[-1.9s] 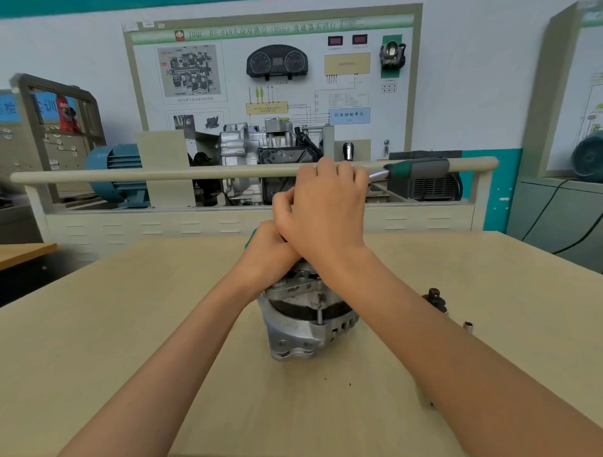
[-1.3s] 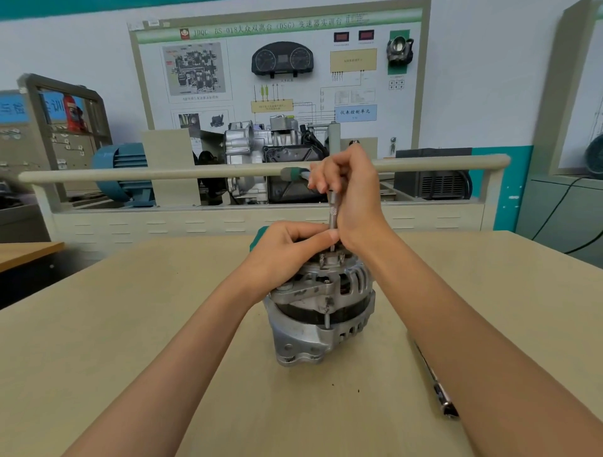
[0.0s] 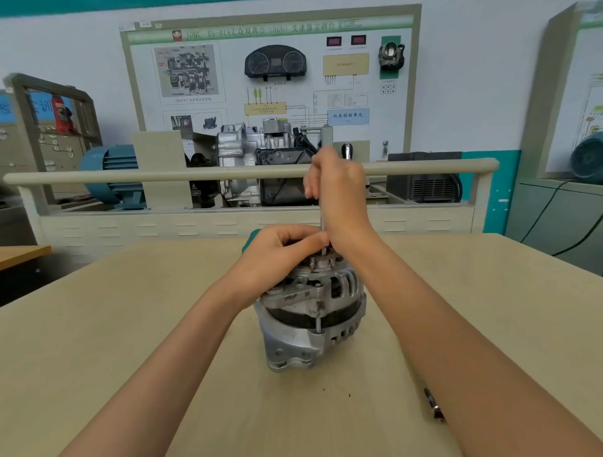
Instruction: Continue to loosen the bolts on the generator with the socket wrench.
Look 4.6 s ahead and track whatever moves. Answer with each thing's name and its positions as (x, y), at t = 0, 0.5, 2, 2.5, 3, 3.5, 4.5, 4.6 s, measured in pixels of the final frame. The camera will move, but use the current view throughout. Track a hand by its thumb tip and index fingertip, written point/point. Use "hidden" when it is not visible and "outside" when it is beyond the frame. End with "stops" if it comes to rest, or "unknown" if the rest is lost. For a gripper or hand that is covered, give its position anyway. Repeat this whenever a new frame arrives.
green-handled ratchet socket wrench: (321, 184) (372, 173) (366, 181) (283, 174) (369, 180) (296, 176) (310, 185) (288, 180)
left hand: (329, 235)/(343, 238) (306, 250)/(305, 271) (313, 246)/(328, 258) (322, 243)/(336, 240) (299, 247)/(305, 261) (322, 234)/(340, 240) (318, 239)/(333, 249) (322, 235)/(339, 237)
right hand: (316, 152)/(316, 191) (298, 170)/(298, 191) (295, 174)/(297, 198) (302, 148)/(298, 196) (280, 180)/(296, 188) (306, 151)/(305, 194) (289, 157)/(299, 199) (304, 147)/(310, 190)

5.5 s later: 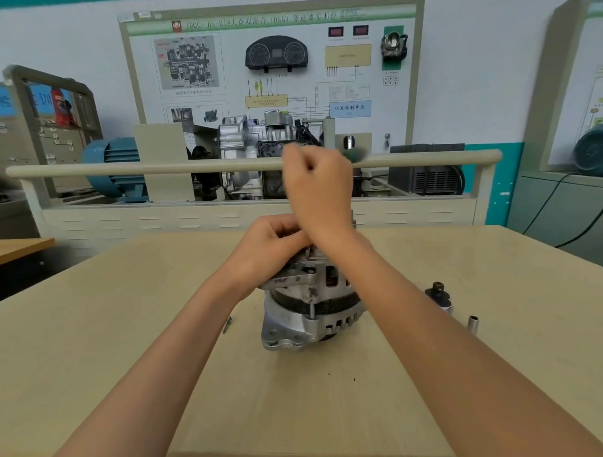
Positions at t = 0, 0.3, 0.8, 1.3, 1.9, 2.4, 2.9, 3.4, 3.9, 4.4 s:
green-handled ratchet socket wrench: (345, 158) (322, 163) (287, 171) (314, 174) (378, 170) (292, 169) (320, 173) (380, 172) (292, 167) (290, 168)
left hand: (315, 233)/(328, 247) (317, 232)/(330, 241) (323, 225)/(340, 223) (327, 222)/(348, 223) (308, 232)/(320, 241) (327, 224)/(344, 223) (330, 223)/(348, 224) (302, 236)/(308, 242) (325, 229)/(342, 236) (326, 223)/(345, 222)
right hand: (291, 144)/(294, 186) (297, 149)/(288, 188) (321, 134)/(324, 170) (305, 135)/(297, 184) (293, 168)/(298, 181) (322, 136)/(324, 172) (318, 133)/(313, 175) (292, 173)/(298, 182) (315, 135)/(297, 178) (320, 133)/(319, 171)

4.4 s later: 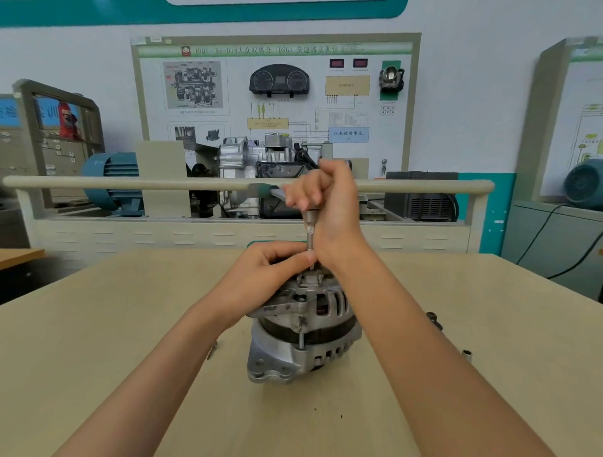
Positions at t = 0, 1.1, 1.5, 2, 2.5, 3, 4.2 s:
green-handled ratchet socket wrench: (283, 194) (348, 194) (315, 195) (274, 197) (321, 198) (367, 200) (352, 186)
left hand: (317, 250)/(336, 250) (302, 259)/(307, 281) (306, 258)/(320, 277) (315, 248)/(331, 250) (315, 252)/(332, 264) (297, 261)/(310, 283) (293, 262)/(302, 285)
right hand: (314, 161)/(311, 199) (278, 179)/(281, 218) (302, 172)/(282, 213) (318, 164)/(324, 201) (291, 166)/(298, 209) (289, 192)/(290, 211) (295, 193)/(288, 213)

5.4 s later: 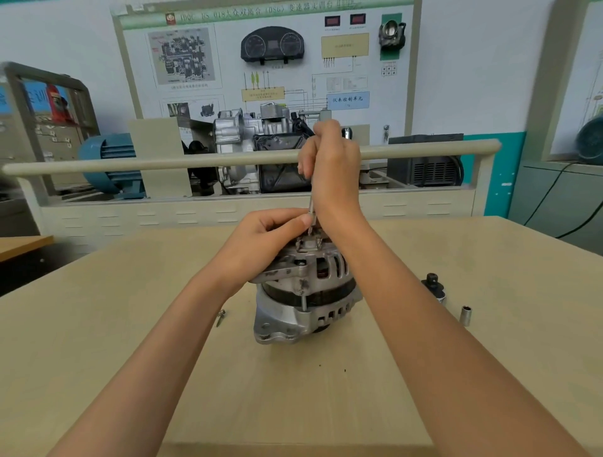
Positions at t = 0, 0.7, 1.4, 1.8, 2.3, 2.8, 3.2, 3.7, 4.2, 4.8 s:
green-handled ratchet socket wrench: (312, 179) (354, 154) (276, 156) (312, 153) (355, 149) (276, 160) (356, 152) (321, 163) (314, 166) (322, 154)
left hand: (312, 213)/(330, 209) (293, 232)/(306, 254) (312, 220)/(328, 222) (310, 224)/(327, 238) (295, 231)/(305, 245) (314, 212)/(332, 206) (287, 228)/(297, 241) (316, 213)/(324, 206) (317, 216)/(328, 217) (311, 223)/(325, 231)
right hand: (317, 122)/(306, 172) (286, 158)/(284, 173) (304, 132)/(293, 176) (293, 132)/(295, 174) (283, 163)/(284, 175) (315, 127)/(318, 162) (280, 151)/(281, 154) (317, 157)/(306, 152) (301, 157)/(294, 151) (306, 157)/(302, 147)

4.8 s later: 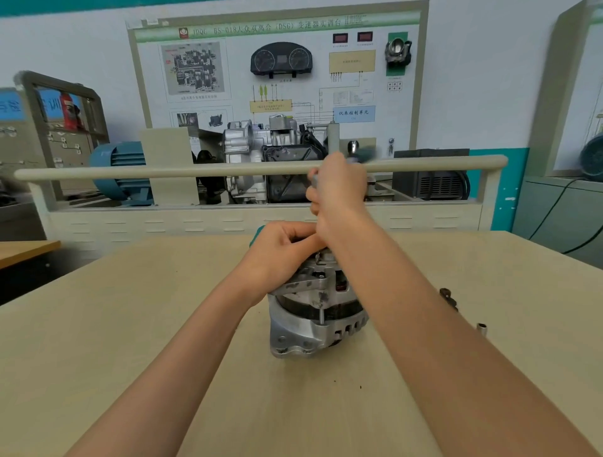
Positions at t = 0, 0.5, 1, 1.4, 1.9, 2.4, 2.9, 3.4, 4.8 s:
green-handled ratchet socket wrench: (339, 168) (332, 171) (323, 179) (315, 173) (331, 180) (320, 181) (311, 184) (341, 163) (361, 168)
left hand: (328, 235)/(344, 245) (330, 233)/(342, 248) (331, 235)/(347, 239) (338, 233)/(347, 234) (338, 231)/(351, 230) (340, 229)/(346, 237) (332, 232)/(343, 247) (327, 236)/(338, 257) (335, 232)/(349, 237)
right hand: (324, 170)/(320, 160) (322, 173)/(315, 167) (323, 170)/(311, 164) (300, 168)/(294, 165) (313, 174)/(303, 165) (301, 179)/(294, 165) (305, 176)/(299, 164) (318, 173)/(314, 159) (336, 174)/(332, 162)

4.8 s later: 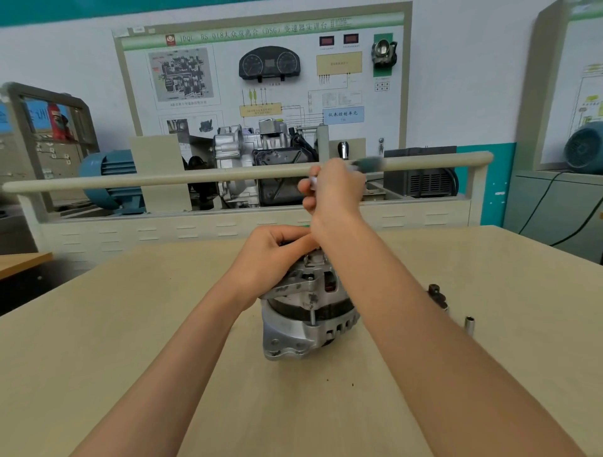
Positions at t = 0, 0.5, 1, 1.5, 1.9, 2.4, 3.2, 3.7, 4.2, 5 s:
green-handled ratchet socket wrench: (345, 171) (341, 171) (324, 178) (313, 183) (297, 181) (305, 184) (304, 184) (303, 179) (333, 176) (311, 178)
left hand: (321, 233)/(335, 239) (321, 234)/(337, 238) (321, 233)/(336, 236) (321, 236)/(335, 236) (326, 235)/(335, 238) (327, 234)/(336, 238) (314, 233)/(326, 232) (312, 237)/(322, 231) (312, 233)/(327, 228) (314, 230)/(332, 225)
right hand: (321, 177)/(316, 166) (320, 175)/(308, 166) (310, 181)/(303, 170) (300, 179)/(293, 169) (280, 180)/(271, 171) (298, 181)/(292, 171) (298, 181)/(294, 168) (281, 174)/(270, 165) (318, 183)/(311, 172) (303, 179)/(302, 169)

